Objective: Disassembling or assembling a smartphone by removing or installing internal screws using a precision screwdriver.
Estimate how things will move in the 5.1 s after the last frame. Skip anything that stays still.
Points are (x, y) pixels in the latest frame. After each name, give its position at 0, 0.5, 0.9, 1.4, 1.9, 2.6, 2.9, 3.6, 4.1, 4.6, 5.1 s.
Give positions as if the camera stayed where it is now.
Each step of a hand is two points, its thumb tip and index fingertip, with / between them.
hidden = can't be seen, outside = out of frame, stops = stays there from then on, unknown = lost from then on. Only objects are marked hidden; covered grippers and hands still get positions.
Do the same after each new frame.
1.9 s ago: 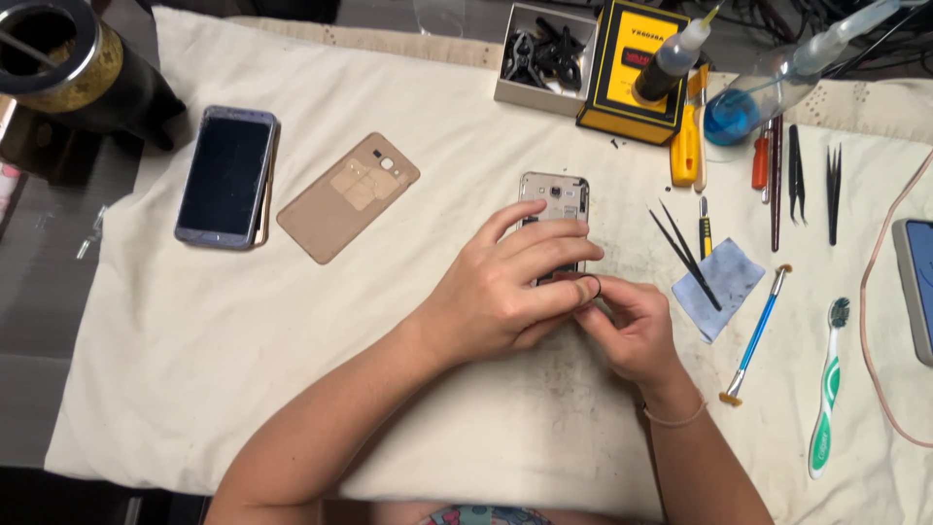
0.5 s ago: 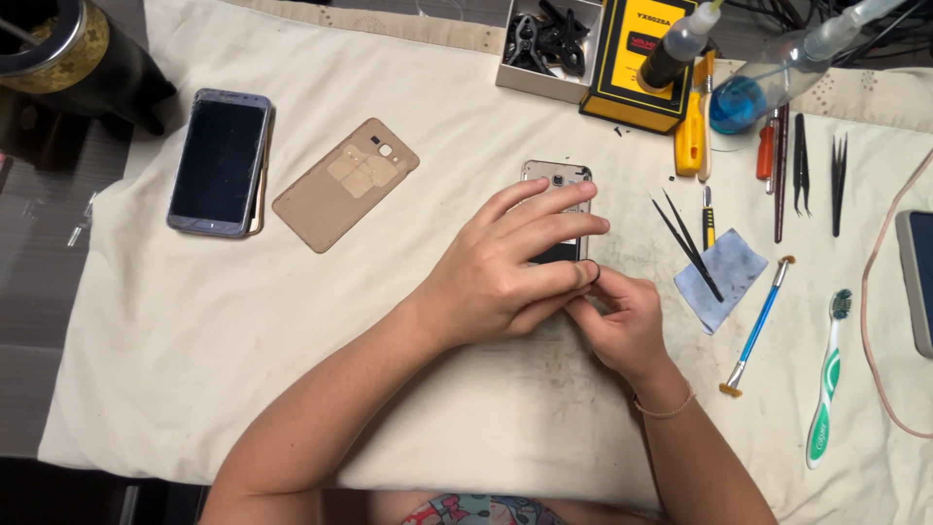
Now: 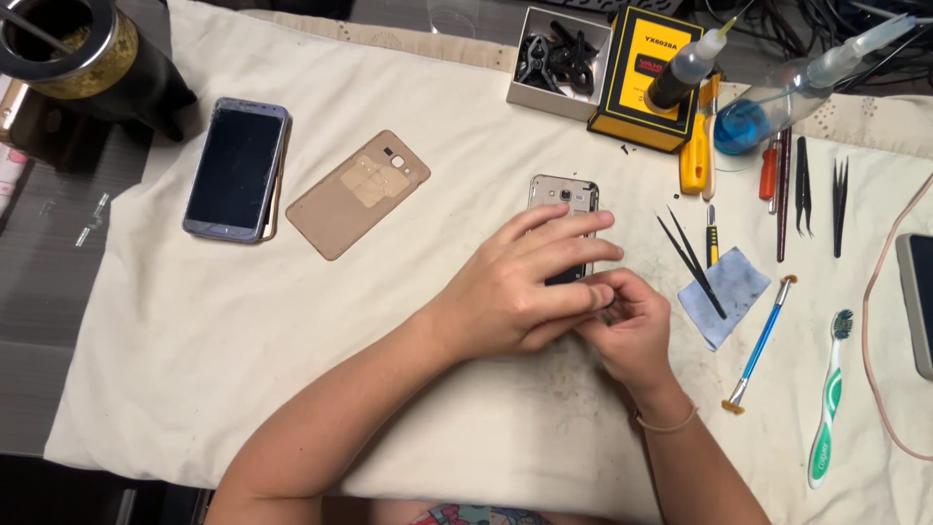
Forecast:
black and yellow precision screwdriver: (604, 296) (600, 294) (603, 295) (602, 289) (610, 280) (656, 157) (647, 160) (623, 180) (609, 183) stops
left hand: (596, 301)/(600, 297) (594, 298)/(593, 297) (610, 312)/(605, 303) (593, 304)/(598, 295) (590, 299)/(602, 292) (553, 245)/(548, 191) (552, 243)/(546, 190) (547, 225)/(541, 195) (536, 216)/(537, 209) stops
right hand: (571, 301)/(585, 294) (578, 308)/(568, 279) (567, 304)/(563, 290) (580, 300)/(584, 289) (569, 302)/(557, 273) (616, 160)/(605, 164) (609, 159)/(599, 162) (591, 180)/(571, 191) (577, 185)/(558, 194) (577, 187)/(558, 196) (572, 191)/(557, 198)

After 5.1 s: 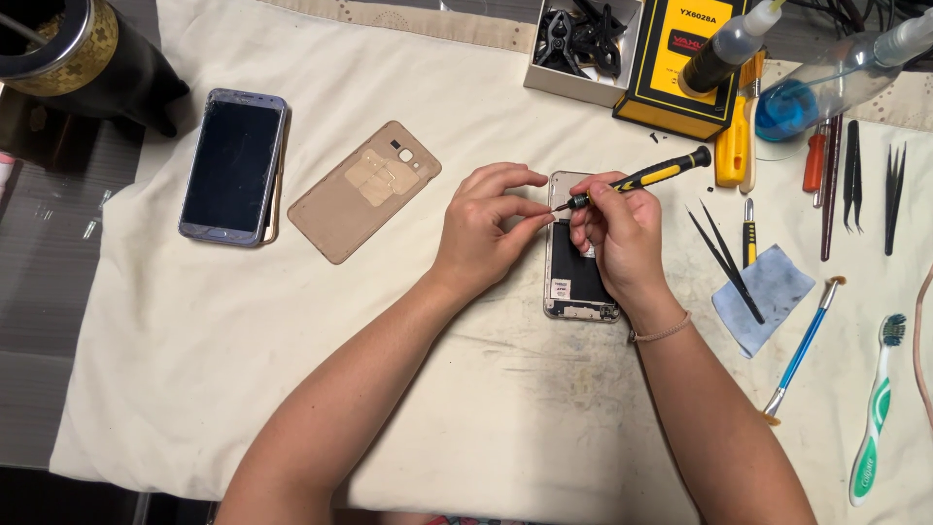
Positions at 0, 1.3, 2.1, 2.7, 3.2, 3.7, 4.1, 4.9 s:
black and yellow precision screwdriver: (636, 181) (670, 229) (628, 272) (604, 290) (606, 296) (610, 292) (604, 276) (617, 303)
left hand: (549, 214)/(549, 210) (554, 252)/(561, 204) (563, 271)/(564, 204) (605, 285)/(612, 279) (609, 311)/(610, 305) (616, 314)/(612, 310) (615, 297)/(605, 291) (624, 319)/(614, 312)
right hand: (592, 187)/(576, 194) (610, 234)/(598, 247) (580, 286)/(574, 287) (554, 299)/(567, 294) (581, 309)/(579, 298) (563, 300)/(587, 276) (565, 303)/(573, 278) (565, 303)/(588, 290)

